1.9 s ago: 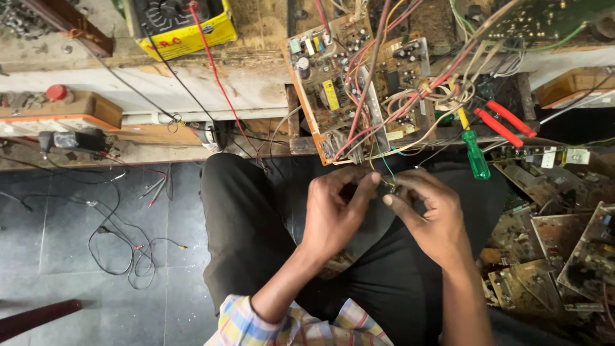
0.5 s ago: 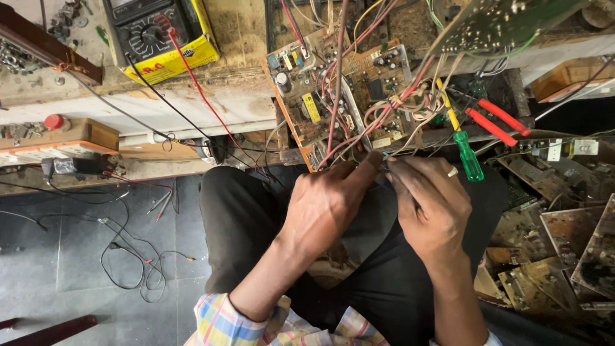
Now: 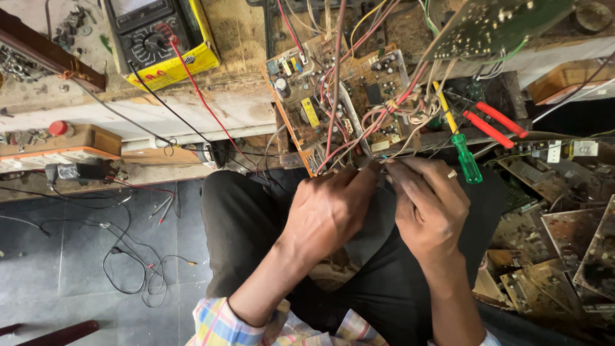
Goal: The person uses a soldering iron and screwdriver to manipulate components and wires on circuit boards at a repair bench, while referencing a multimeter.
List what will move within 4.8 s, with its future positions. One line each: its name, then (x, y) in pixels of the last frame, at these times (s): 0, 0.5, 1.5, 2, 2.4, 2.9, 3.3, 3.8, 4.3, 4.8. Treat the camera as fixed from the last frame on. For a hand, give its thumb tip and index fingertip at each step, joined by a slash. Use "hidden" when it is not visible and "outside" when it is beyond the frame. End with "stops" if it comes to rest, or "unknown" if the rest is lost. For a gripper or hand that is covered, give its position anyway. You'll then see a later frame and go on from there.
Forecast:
small black component with green and yellow wires: (381, 169) (383, 175) (377, 170) (379, 160) (374, 165) (372, 153) (371, 157) stops
left hand: (362, 190)/(373, 161) (368, 198)/(372, 165) (369, 177)/(368, 183) (374, 168)/(372, 163) (367, 168)/(362, 169) (374, 156)/(367, 156) (364, 157)/(363, 149) (368, 166)/(366, 157) (361, 159)/(358, 151) (358, 165)/(359, 153)
right hand: (398, 173)/(392, 161) (408, 181)/(396, 158) (393, 168)/(392, 160) (410, 166)/(415, 156) (394, 166)/(395, 139) (398, 159)/(398, 148) (394, 162)/(395, 149) (394, 164)/(391, 151) (389, 166)/(388, 155) (387, 167)/(385, 157)

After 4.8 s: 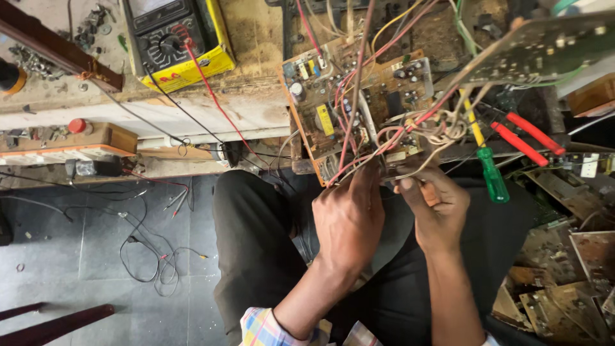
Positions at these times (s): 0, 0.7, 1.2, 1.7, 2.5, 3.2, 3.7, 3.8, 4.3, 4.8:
left hand: (371, 180)/(372, 168) (389, 177)/(388, 164) (390, 171)/(389, 162) (399, 173)/(399, 158) (387, 186)/(384, 165) (393, 185)/(387, 169) (384, 197)/(390, 171) (386, 196)/(389, 170) (391, 192)/(388, 169) (388, 196)/(388, 163)
right hand: (402, 182)/(401, 171) outside outside unknown

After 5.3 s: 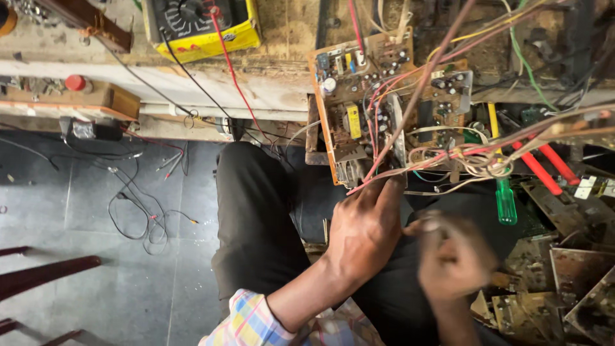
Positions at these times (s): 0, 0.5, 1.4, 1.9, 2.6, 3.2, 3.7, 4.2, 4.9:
small black component with green and yellow wires: hidden (407, 177) (408, 168) (407, 159) hidden hidden hidden hidden hidden
left hand: (400, 213)/(400, 179) (388, 204)/(398, 183) (386, 197)/(396, 184) (392, 200)/(400, 178) (380, 209)/(394, 163) (383, 208)/(393, 169) (393, 208)/(401, 183) (385, 210)/(392, 182) (400, 192)/(417, 170)
right hand: (431, 216)/(431, 210) (415, 168)/(418, 156) (410, 160)/(419, 148) (404, 157)/(411, 146) (408, 156)/(418, 146) (404, 155)/(417, 148) (402, 157)/(415, 158) (407, 156)/(411, 143) (424, 153)/(426, 138)

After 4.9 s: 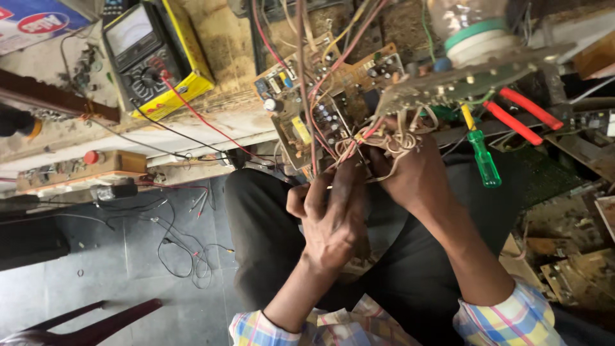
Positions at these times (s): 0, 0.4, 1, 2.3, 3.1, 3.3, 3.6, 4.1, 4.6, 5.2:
left hand: (353, 190)/(359, 167) (350, 181)/(354, 161) (352, 218)/(349, 192) (358, 206)/(345, 177) (359, 205)/(347, 174) (355, 209)/(344, 183) (348, 208)/(338, 186) (354, 196)/(349, 178) (357, 200)/(347, 174) (351, 188)/(343, 178)
right hand: (369, 148)/(364, 134) (369, 148)/(359, 132) (358, 153)/(373, 153) (359, 157)/(360, 141) (365, 158)/(356, 140) (365, 156)/(359, 135) (358, 159)/(353, 141) (359, 156)/(356, 139) (356, 158)/(364, 153) (355, 163)/(353, 153)

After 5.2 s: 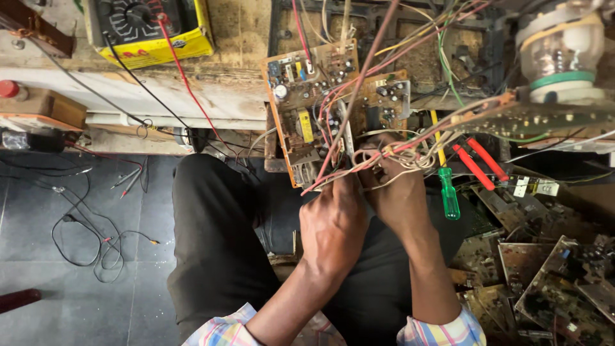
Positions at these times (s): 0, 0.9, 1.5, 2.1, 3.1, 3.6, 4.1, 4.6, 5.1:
left hand: (351, 190)/(348, 179) (355, 206)/(357, 173) (355, 213)/(354, 195) (353, 217)/(360, 191) (352, 226)/(357, 191) (356, 223)/(358, 195) (394, 232)/(402, 206) (551, 82)/(564, 60) (598, 26)/(589, 29)
right hand: (360, 167)/(361, 157) (362, 167)/(366, 152) (378, 180)/(372, 166) (374, 190)/(368, 168) (358, 192)/(364, 161) (357, 194)/(363, 162) (359, 190)/(363, 161) (359, 190)/(364, 162) (358, 192)/(358, 169)

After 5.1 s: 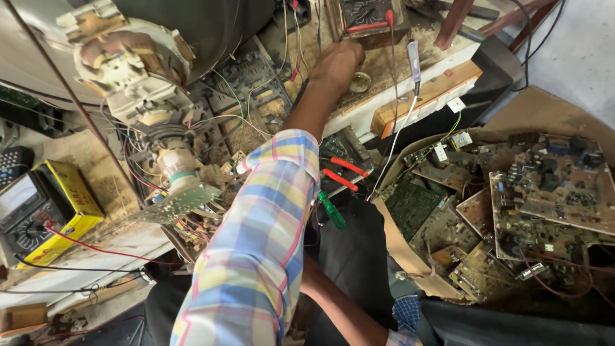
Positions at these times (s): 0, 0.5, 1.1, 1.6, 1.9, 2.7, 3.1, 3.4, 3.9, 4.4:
small black component with green and yellow wires: hidden hidden (250, 244) (256, 247) hidden hidden hidden hidden (240, 251) (239, 248)
left hand: (351, 59)/(351, 60) (350, 63)/(352, 59) outside (223, 279)/(210, 252) (234, 270)/(215, 245) (248, 255)/(238, 247) (242, 258)/(228, 249) (236, 262)/(227, 258) (238, 277)/(212, 268) (236, 280)/(218, 268)
right hand: (264, 262)/(261, 242) (268, 258)/(259, 235) (256, 262)/(241, 232) (256, 260)/(236, 237) (262, 263)/(234, 238) (257, 259)/(238, 239) (258, 253)/(242, 242) (248, 260)/(234, 249) (255, 257)/(233, 231) (258, 250)/(238, 229)

